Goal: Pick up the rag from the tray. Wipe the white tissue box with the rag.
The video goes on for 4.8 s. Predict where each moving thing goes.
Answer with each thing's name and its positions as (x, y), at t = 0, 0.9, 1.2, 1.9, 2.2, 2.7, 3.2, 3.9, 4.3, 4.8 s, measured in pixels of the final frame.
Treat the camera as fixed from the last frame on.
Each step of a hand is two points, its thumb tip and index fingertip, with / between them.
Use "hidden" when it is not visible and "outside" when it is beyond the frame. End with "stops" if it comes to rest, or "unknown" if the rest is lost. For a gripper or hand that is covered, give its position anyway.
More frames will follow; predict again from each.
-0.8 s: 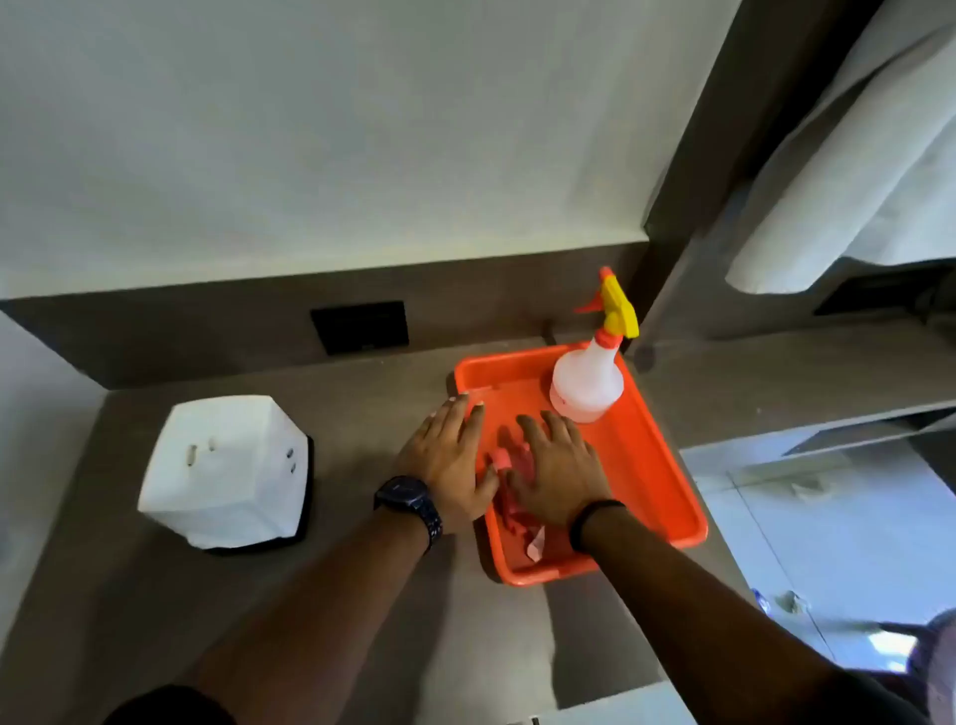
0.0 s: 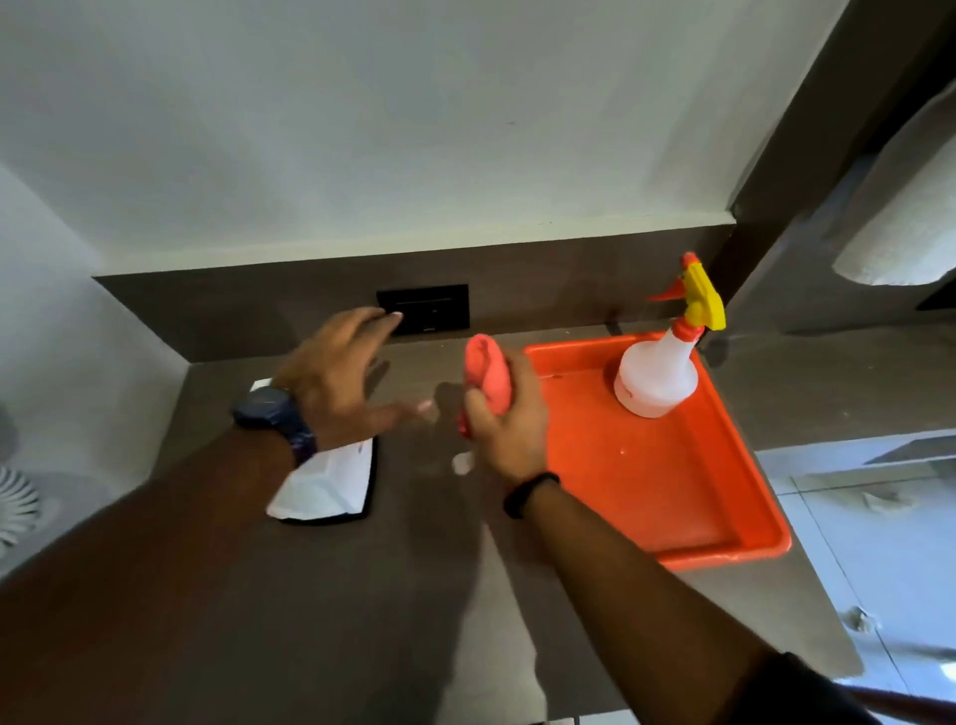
red-orange rag: (484, 380) (335, 433) (354, 435) (328, 450) (351, 429) (356, 397) (360, 397) (268, 397) (276, 416) (283, 415)
white tissue box: (321, 466) (269, 456) (274, 455) (275, 456) (276, 457) (275, 454) (269, 448) (178, 479) (208, 480) (224, 477)
left hand: (431, 402)/(397, 317) (320, 496)/(316, 370) (320, 497)/(317, 372) (322, 495)/(315, 374) (317, 501)/(315, 375) (318, 499)/(319, 372) (320, 493)/(316, 369) (292, 493)/(196, 350) (308, 494)/(220, 346) (311, 493)/(222, 351)
right hand: (470, 394)/(477, 362) (340, 407)/(343, 393) (356, 415)/(359, 401) (325, 433)/(343, 394) (346, 411)/(344, 396) (351, 377)/(357, 373) (349, 379)/(358, 377) (247, 411)/(270, 376) (266, 436)/(285, 396) (273, 441)/(280, 405)

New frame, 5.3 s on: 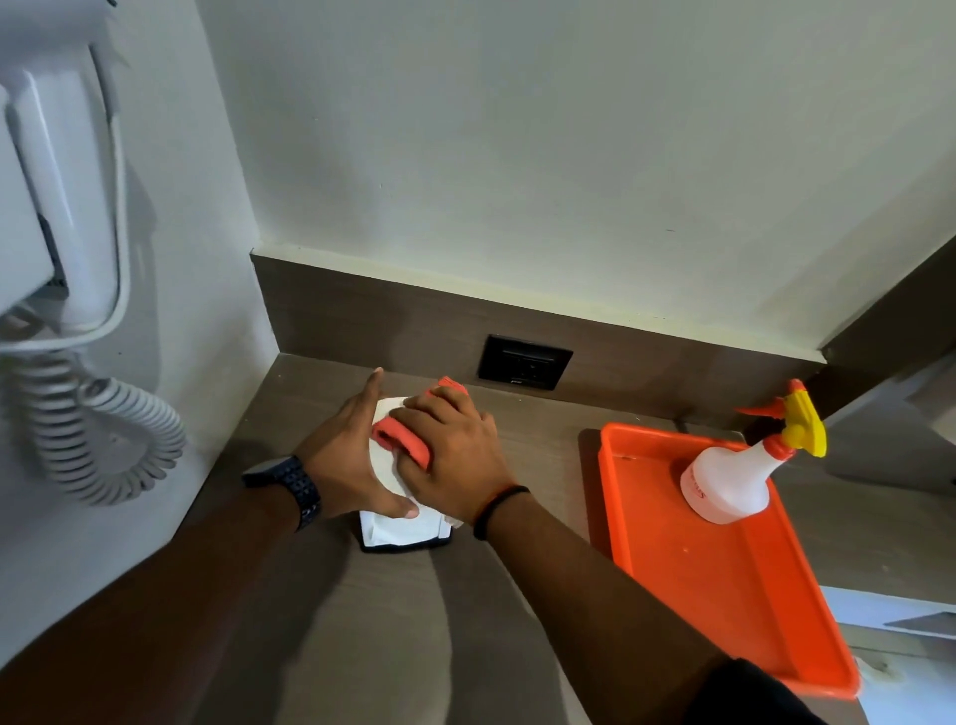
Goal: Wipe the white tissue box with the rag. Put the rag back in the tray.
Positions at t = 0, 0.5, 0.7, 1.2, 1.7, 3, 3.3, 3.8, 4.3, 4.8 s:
red-orange rag: (415, 426) (551, 444) (557, 447) (482, 447) (455, 460) (456, 447) (445, 467) (450, 466) (445, 469) (667, 474)
white tissue box: (403, 477) (429, 466) (431, 463) (414, 467) (409, 462) (408, 465) (405, 462) (401, 464) (394, 466) (393, 453)
left hand: (419, 513)/(376, 362) (464, 492)/(447, 363) (468, 479)/(435, 395) (418, 528)/(441, 388) (413, 524)/(434, 393) (414, 523)/(432, 397) (413, 520)/(433, 396) (414, 520)/(429, 392) (417, 519)/(418, 396) (603, 534)/(581, 431)
right hand: (396, 450)/(392, 417) (559, 412)/(558, 410) (564, 420)/(567, 409) (471, 432)/(479, 418) (450, 440)/(467, 413) (458, 423)/(452, 417) (445, 444)/(439, 435) (442, 443)/(442, 434) (438, 448)/(435, 449) (652, 456)/(652, 462)

